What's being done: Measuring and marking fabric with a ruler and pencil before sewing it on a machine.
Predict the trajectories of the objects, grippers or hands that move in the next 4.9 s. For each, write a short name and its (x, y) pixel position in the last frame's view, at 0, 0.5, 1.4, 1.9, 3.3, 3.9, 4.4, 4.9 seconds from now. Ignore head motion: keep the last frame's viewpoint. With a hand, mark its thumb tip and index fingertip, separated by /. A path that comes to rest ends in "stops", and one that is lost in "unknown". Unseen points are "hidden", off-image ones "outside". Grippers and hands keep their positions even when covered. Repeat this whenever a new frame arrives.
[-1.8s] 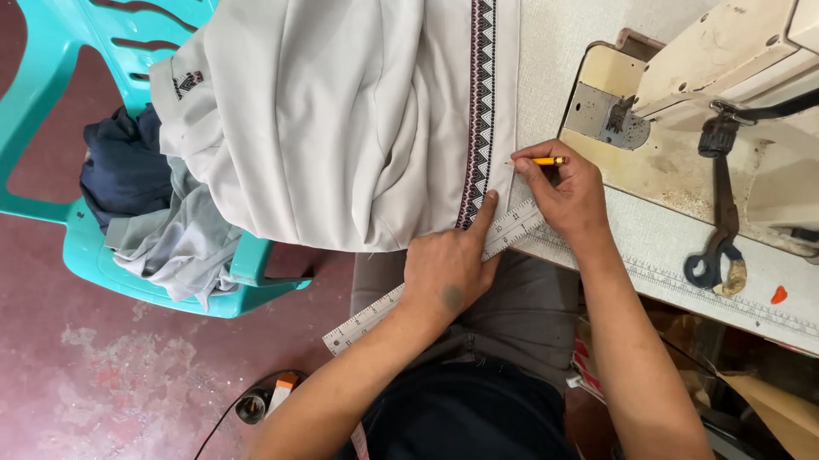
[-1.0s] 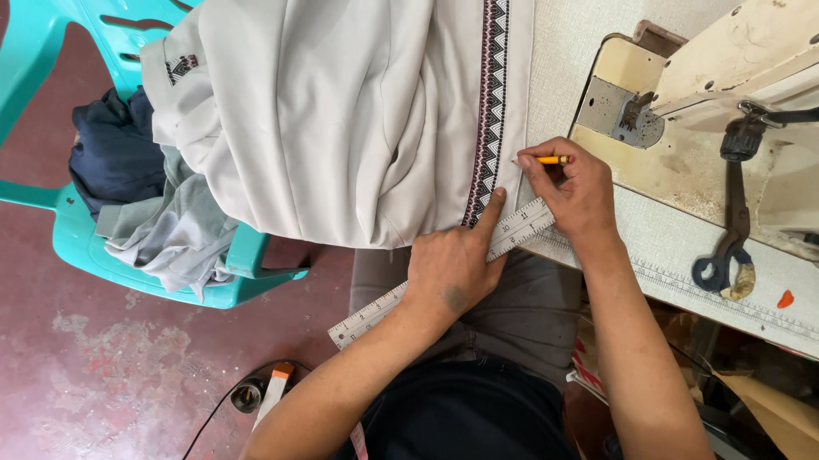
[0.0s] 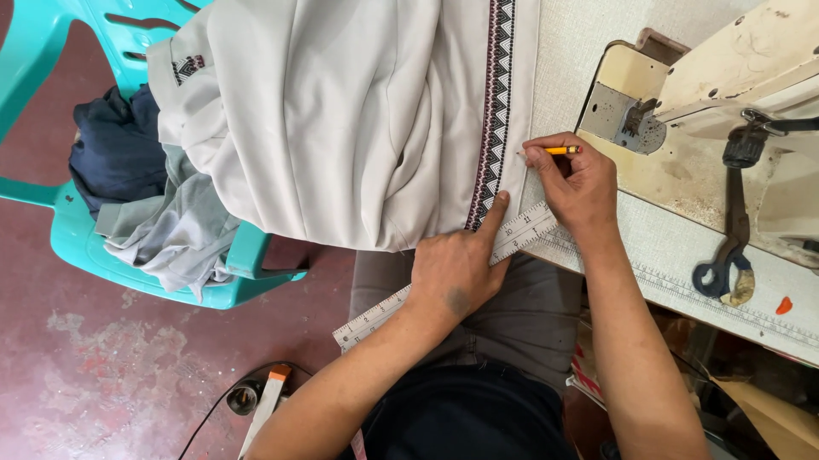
metal ruler: (445, 276) (445, 276) (447, 275) (445, 277) (446, 277) (446, 277) (503, 222) (496, 187)
short yellow pencil: (552, 151) (552, 151) (550, 158) (559, 150) (550, 149) (551, 150) (548, 146) (578, 175)
left hand: (502, 260)/(502, 197) (501, 260)/(501, 197) (501, 259)/(501, 196) (503, 262)/(502, 195) (502, 261)/(503, 197) (502, 262)/(502, 198) (527, 243)/(499, 210) (504, 108)/(498, 107)
right hand: (532, 147)/(526, 147) (533, 149)/(526, 149) (531, 156)/(529, 160) (535, 146)/(535, 159) (530, 145)/(529, 156) (530, 144)/(529, 157) (525, 135)/(530, 159) (565, 163)/(547, 174)

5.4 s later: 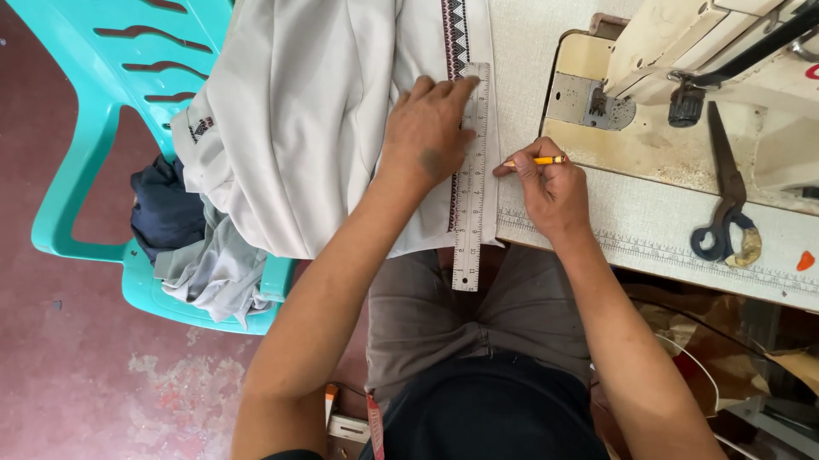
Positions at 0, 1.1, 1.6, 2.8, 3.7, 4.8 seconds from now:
metal ruler: (471, 176) (479, 208) (476, 220) (475, 225) stops
short yellow pencil: (536, 161) (540, 155) (533, 149) (506, 113) (504, 114) (504, 104)
left hand: (466, 132)/(474, 80) (482, 184)/(471, 128) (480, 198)/(470, 140) stops
right hand: (516, 155)/(511, 169) (517, 148)/(512, 154) (522, 145)/(518, 140) (498, 117)/(489, 110) (498, 118)/(487, 111) (492, 103)/(489, 103)

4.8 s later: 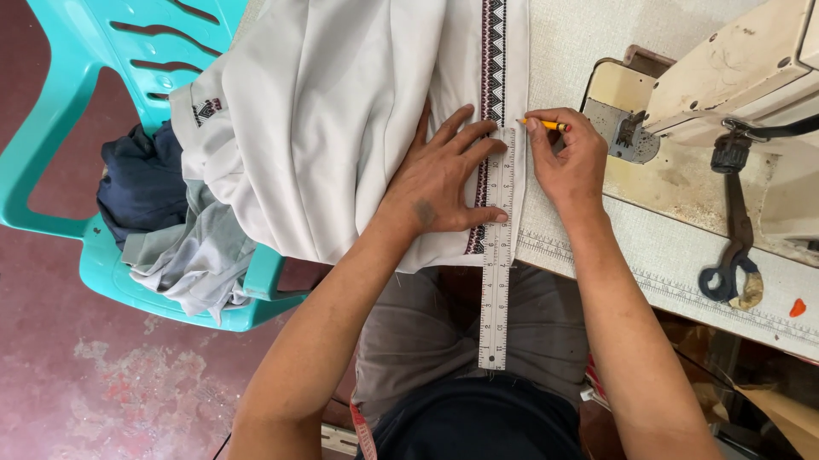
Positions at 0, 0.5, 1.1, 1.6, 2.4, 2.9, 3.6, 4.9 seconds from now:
metal ruler: (498, 247) (497, 246) (502, 193) (492, 222) stops
short yellow pencil: (543, 124) (542, 124) (551, 161) (543, 204) (541, 109) (535, 113) (539, 103) (535, 98)
left hand: (505, 221)/(502, 153) (507, 222)/(503, 151) (511, 165)/(510, 95) (500, 193)/(496, 127) stops
right hand: (531, 122)/(526, 121) (531, 121)/(525, 121) (540, 155)/(528, 152) (528, 199)/(519, 192) (531, 111)/(525, 102) (526, 112)/(517, 105) (529, 98)/(521, 106) (524, 94)/(522, 103)

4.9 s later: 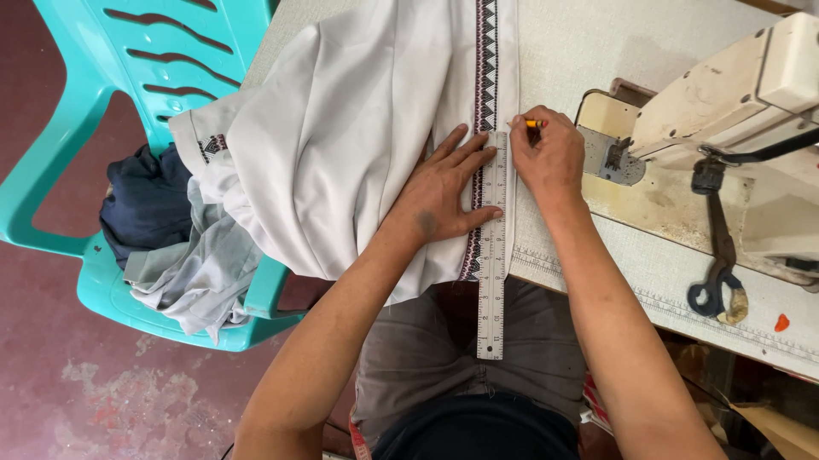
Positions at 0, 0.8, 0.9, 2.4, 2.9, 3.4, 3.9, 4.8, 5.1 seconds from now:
metal ruler: (493, 243) (492, 201) (493, 200) (491, 213) stops
short yellow pencil: (531, 124) (556, 156) (556, 156) (536, 106) (530, 106) (528, 107) (531, 104) stops
left hand: (500, 217)/(494, 150) (503, 172)/(498, 112) (501, 170)/(499, 110) (501, 186)/(495, 125) stops
right hand: (520, 120)/(518, 129) (550, 153)/(535, 148) (549, 152)/(533, 149) (533, 108)/(524, 103) (525, 109)/(516, 103) (523, 110)/(516, 106) (523, 104)/(518, 107) (522, 97)/(515, 98) (519, 98)/(512, 99)

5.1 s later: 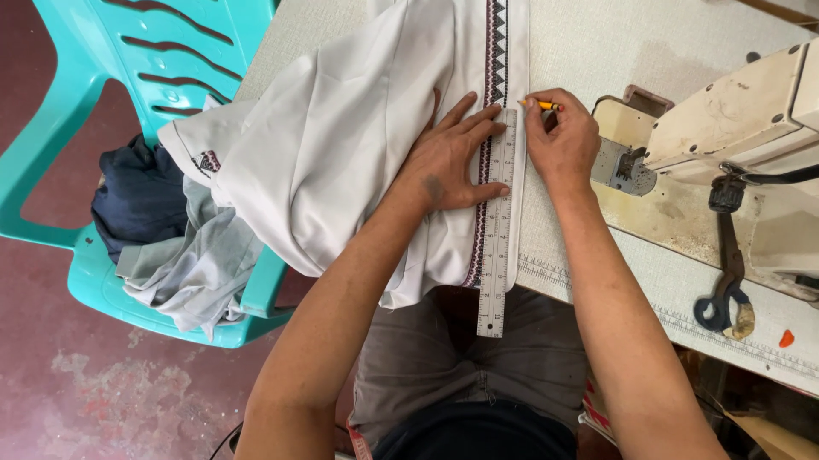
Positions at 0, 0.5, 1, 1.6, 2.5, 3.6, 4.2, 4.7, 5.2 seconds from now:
metal ruler: (498, 221) (499, 250) (499, 192) stops
short yellow pencil: (540, 105) (552, 129) (568, 138) (564, 138) (553, 90) (547, 90) (545, 91) (541, 81) (545, 77)
left hand: (507, 195)/(502, 129) (506, 222)/(506, 153) (509, 161)/(509, 98) stops
right hand: (532, 103)/(524, 104) (541, 126)/(535, 122) (560, 133)/(548, 130) (554, 131)/(543, 131) (546, 90)/(539, 81) (541, 91)/(535, 80) (539, 91)/(530, 83) (539, 76)/(532, 89) (540, 73)/(534, 72)

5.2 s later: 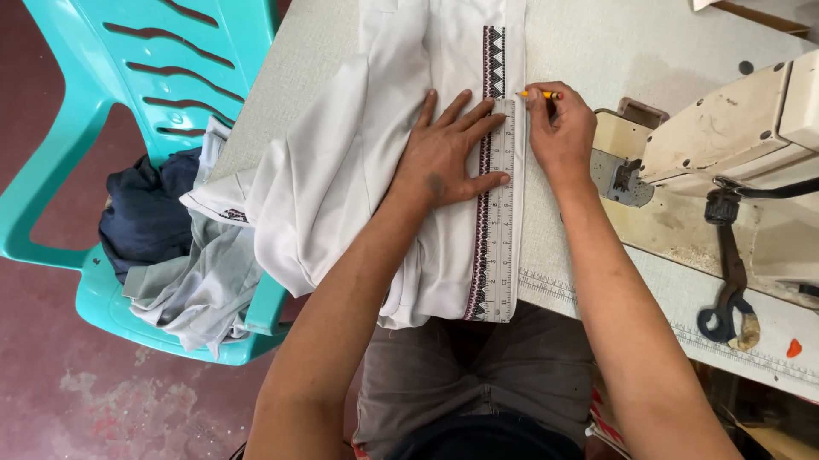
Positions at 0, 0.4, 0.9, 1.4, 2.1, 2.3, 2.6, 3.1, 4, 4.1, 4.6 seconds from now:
metal ruler: (500, 208) (499, 208) (497, 209) (500, 187) (504, 151) (504, 153) stops
short yellow pencil: (537, 95) (537, 94) (536, 82) (552, 71) (553, 64) (547, 49) (542, 49) stops
left hand: (509, 180)/(504, 115) (507, 179)/(503, 116) (508, 180)/(502, 116) (510, 156)/(506, 94) (512, 120)/(507, 58) (512, 122)/(507, 59) (510, 125)/(504, 60) (507, 124)/(500, 61) stops
right hand: (532, 90)/(527, 90) (531, 90)/(526, 89) (525, 78)/(526, 100) (546, 64)/(537, 75) (547, 62)/(540, 56) (537, 50)/(532, 42) (533, 48)/(525, 43) stops

